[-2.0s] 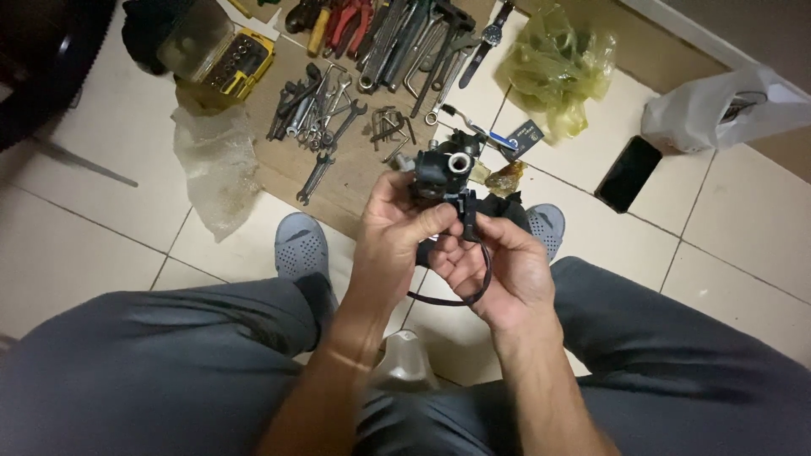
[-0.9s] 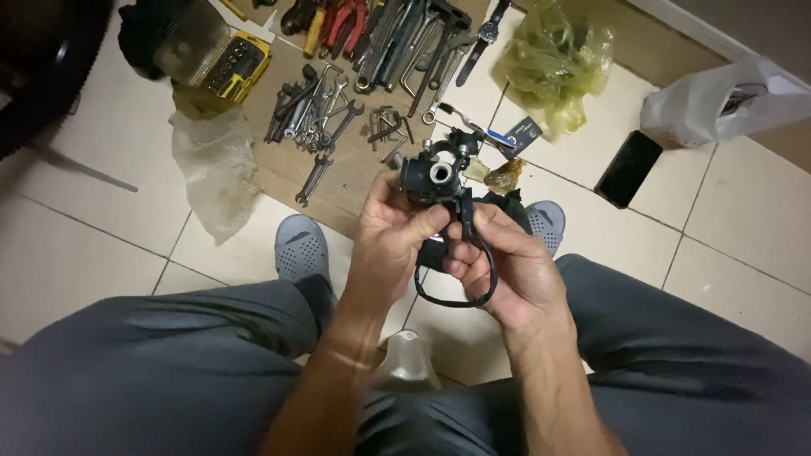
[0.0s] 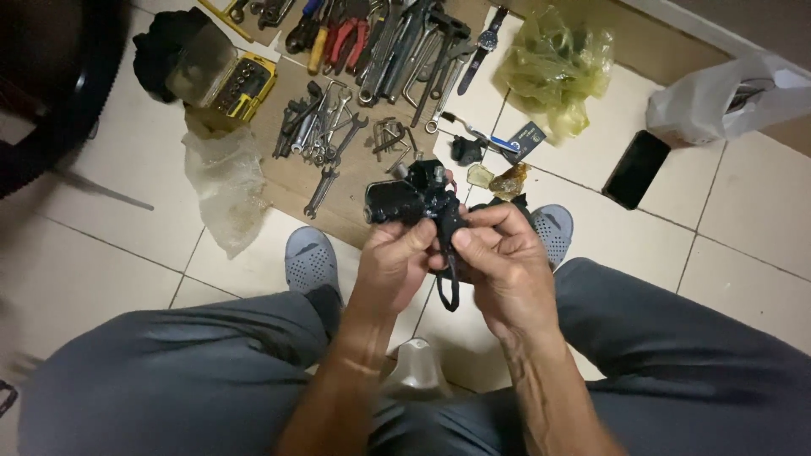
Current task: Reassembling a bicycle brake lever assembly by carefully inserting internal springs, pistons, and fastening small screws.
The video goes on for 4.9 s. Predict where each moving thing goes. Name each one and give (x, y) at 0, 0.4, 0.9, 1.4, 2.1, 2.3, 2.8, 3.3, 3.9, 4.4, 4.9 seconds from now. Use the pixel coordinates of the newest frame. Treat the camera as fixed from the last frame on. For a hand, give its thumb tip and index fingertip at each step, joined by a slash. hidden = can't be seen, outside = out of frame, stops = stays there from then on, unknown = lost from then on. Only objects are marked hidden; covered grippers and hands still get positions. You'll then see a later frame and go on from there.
black brake lever housing with cable: (418, 199) (421, 202) (416, 205) (405, 204) (398, 204) (404, 202) (411, 206) (413, 208) (422, 208) stops
left hand: (439, 212)/(447, 209) (422, 208)/(444, 185) (433, 206)/(448, 195) (403, 209)/(444, 188) (408, 211)/(422, 183) (422, 221)/(437, 187) (410, 213)/(449, 193) (393, 220)/(441, 196) (431, 228)/(443, 192) (444, 210)/(441, 182) (445, 215)/(435, 207)
right hand: (454, 233)/(464, 220) (452, 233)/(463, 220) (436, 240)/(449, 220) (421, 250)/(428, 221) (492, 215)/(498, 196) (431, 250)/(445, 219) (428, 243)/(439, 224) (431, 243)/(440, 231) (445, 240)/(449, 235) stops

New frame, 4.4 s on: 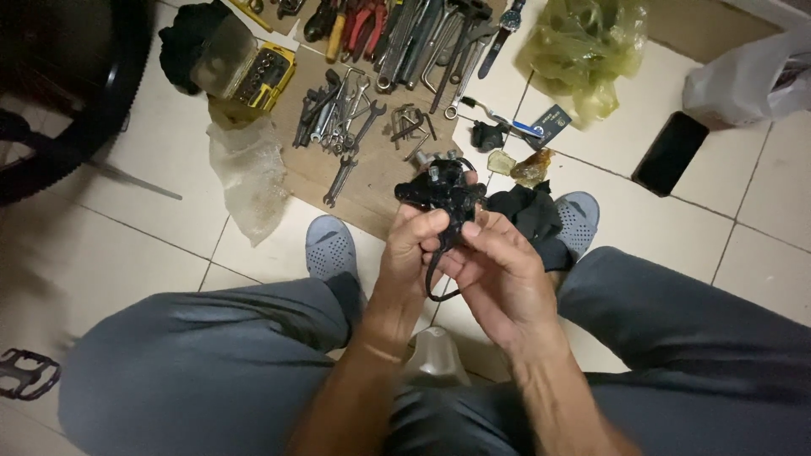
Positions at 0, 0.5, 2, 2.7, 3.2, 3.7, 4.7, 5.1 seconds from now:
black brake lever housing with cable: (438, 193) (441, 194) (438, 190) (282, 203) (298, 204) (326, 213) (375, 178) (383, 186)
small screw: hidden hidden hidden hidden hidden hidden (432, 173) (443, 187)
left hand: (462, 193)/(460, 166) (462, 199)/(453, 191) (462, 204)/(447, 183) (296, 199)/(281, 200) (317, 203)/(309, 207) (347, 203)/(341, 208) (399, 177)/(369, 163) (409, 189)/(378, 171)
right hand: (464, 221)/(468, 221) (465, 224)/(474, 220) (472, 223)/(480, 219) (409, 214)/(409, 213) (392, 197)/(385, 186) (371, 188)/(373, 181) (437, 179)/(441, 158) (451, 193)/(453, 173)

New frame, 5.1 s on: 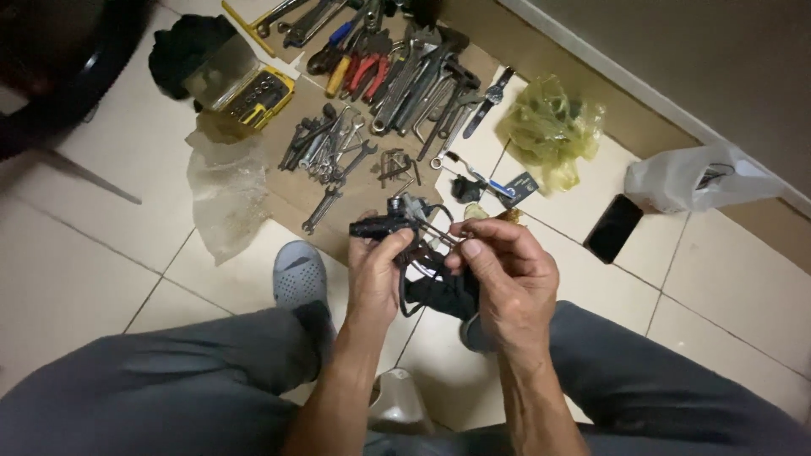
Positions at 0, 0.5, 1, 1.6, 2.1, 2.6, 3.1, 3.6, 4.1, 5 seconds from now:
black brake lever housing with cable: (388, 225) (392, 229) (390, 230) (391, 229) (391, 232) (396, 235) (401, 231) (402, 228) (408, 226) (410, 229)
small screw: (463, 237) (462, 240) (477, 239) (481, 237) (512, 230) (497, 233) (487, 235) (482, 239) (495, 246) (510, 242)
left hand: (415, 232)/(383, 210) (412, 236)/(385, 218) (413, 235)/(387, 224) (413, 233)/(393, 221) (416, 239)/(398, 231) (419, 242)/(401, 230) (429, 239)/(408, 229) (426, 239)/(405, 216) (436, 239)/(413, 212) (436, 244)/(415, 219)
right hand: (470, 243)/(473, 226) (469, 238)/(467, 233) (482, 245)/(489, 233) (483, 244)/(485, 229) (518, 237)/(520, 222) (501, 240)/(501, 224) (491, 242)/(492, 228) (486, 250)/(486, 237) (498, 251)/(496, 234) (515, 249)/(514, 232)

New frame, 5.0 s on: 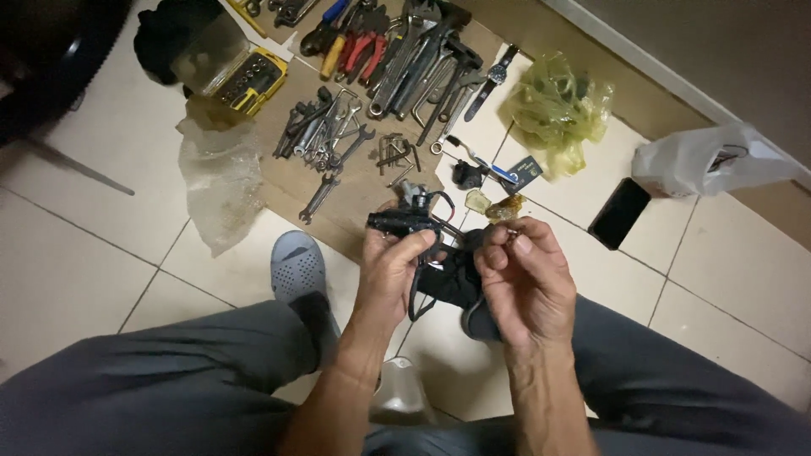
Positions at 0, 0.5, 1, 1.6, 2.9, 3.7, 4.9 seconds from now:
black brake lever housing with cable: (408, 220) (410, 219) (416, 218) (428, 220) (355, 225) (348, 204) (345, 209)
small screw: (512, 234) (473, 237) (452, 241) (461, 238) (464, 233) (446, 227) hidden
left hand: (435, 237)/(413, 209) (438, 235)/(408, 204) (437, 232)/(400, 196) (439, 242)/(408, 199) (360, 230)/(353, 213) (353, 207)/(348, 195) (346, 197)/(324, 197)
right hand: (517, 242)/(516, 224) (484, 241)/(485, 228) (452, 248)/(458, 236) (460, 246)/(467, 233) (467, 238)/(472, 231) (450, 231)/(454, 226) (449, 254)/(452, 250)

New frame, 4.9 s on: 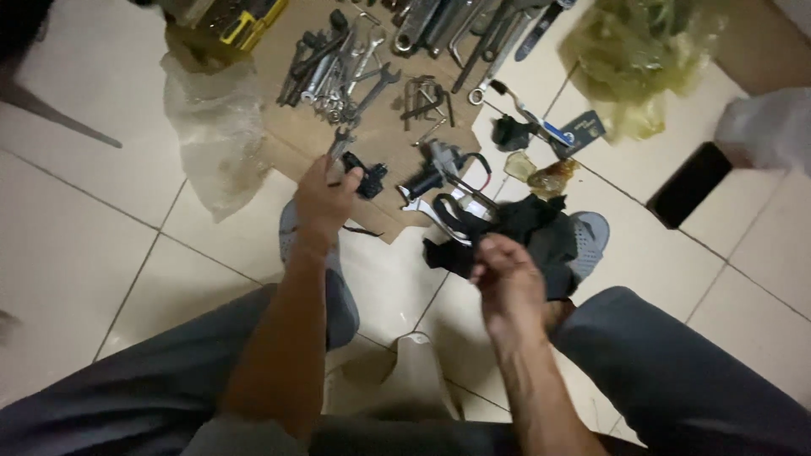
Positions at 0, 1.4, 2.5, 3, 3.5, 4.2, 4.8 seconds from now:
black cloth rag: (513, 238) (503, 247) (423, 310) stops
blue and white toothbrush: (531, 117) (531, 117) (531, 117) (531, 117) (522, 104) (499, 99) (510, 208)
left hand: (364, 167)/(338, 162) (404, 213)/(407, 217) (413, 217)/(417, 221) (406, 219)/(412, 218) (406, 202)/(412, 206) (411, 168)/(419, 169) (434, 196)/(449, 194)
right hand: (485, 245)/(489, 240) (521, 264)/(536, 253) (409, 312)/(417, 292) (490, 155)/(478, 142) (540, 110)/(540, 116) (510, 125)/(508, 115) (509, 206)/(499, 189)

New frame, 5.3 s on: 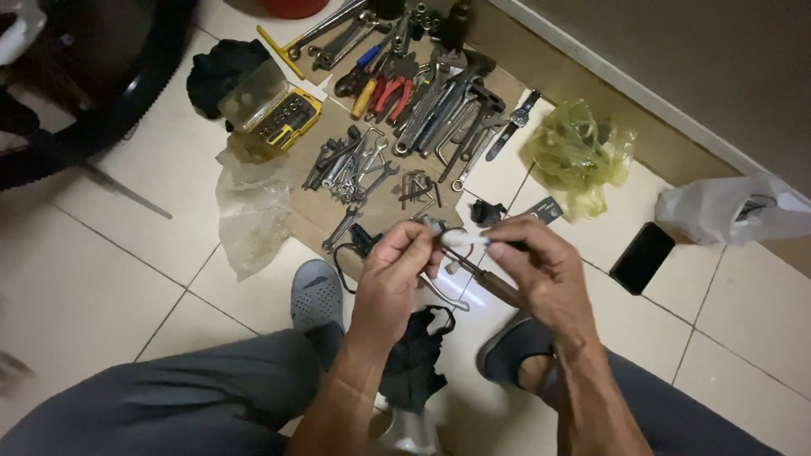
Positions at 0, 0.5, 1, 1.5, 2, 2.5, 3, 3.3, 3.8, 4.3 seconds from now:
small screw: hidden hidden (438, 252) (441, 257) (442, 258) (419, 252) (420, 239) (447, 259) (476, 275) (499, 307)
black cloth rag: (416, 361) (416, 361) (416, 361) (416, 361) (416, 361) (416, 361) (416, 361) (410, 371) (489, 300) (479, 344)
blue and white toothbrush: (487, 241) (494, 239) (486, 247) (488, 253) (508, 218) (482, 220) (470, 223) stops
left hand: (425, 235)/(438, 245) (434, 245)/(440, 254) (436, 250)/(436, 259) (440, 248)/(431, 271) (437, 247)/(433, 276) (413, 254)/(421, 261) (414, 241)/(422, 246) (443, 262)/(451, 263) (472, 273)/(478, 271) (495, 302)/(502, 300)
right hand: (487, 248)/(482, 236) (496, 246)/(493, 235) (489, 253)/(486, 243) (490, 256)/(487, 245) (513, 230)/(513, 220) (485, 229)/(484, 226) (462, 278)/(465, 274) (428, 372)/(418, 367) (519, 299)/(511, 295) (537, 284)/(528, 281)

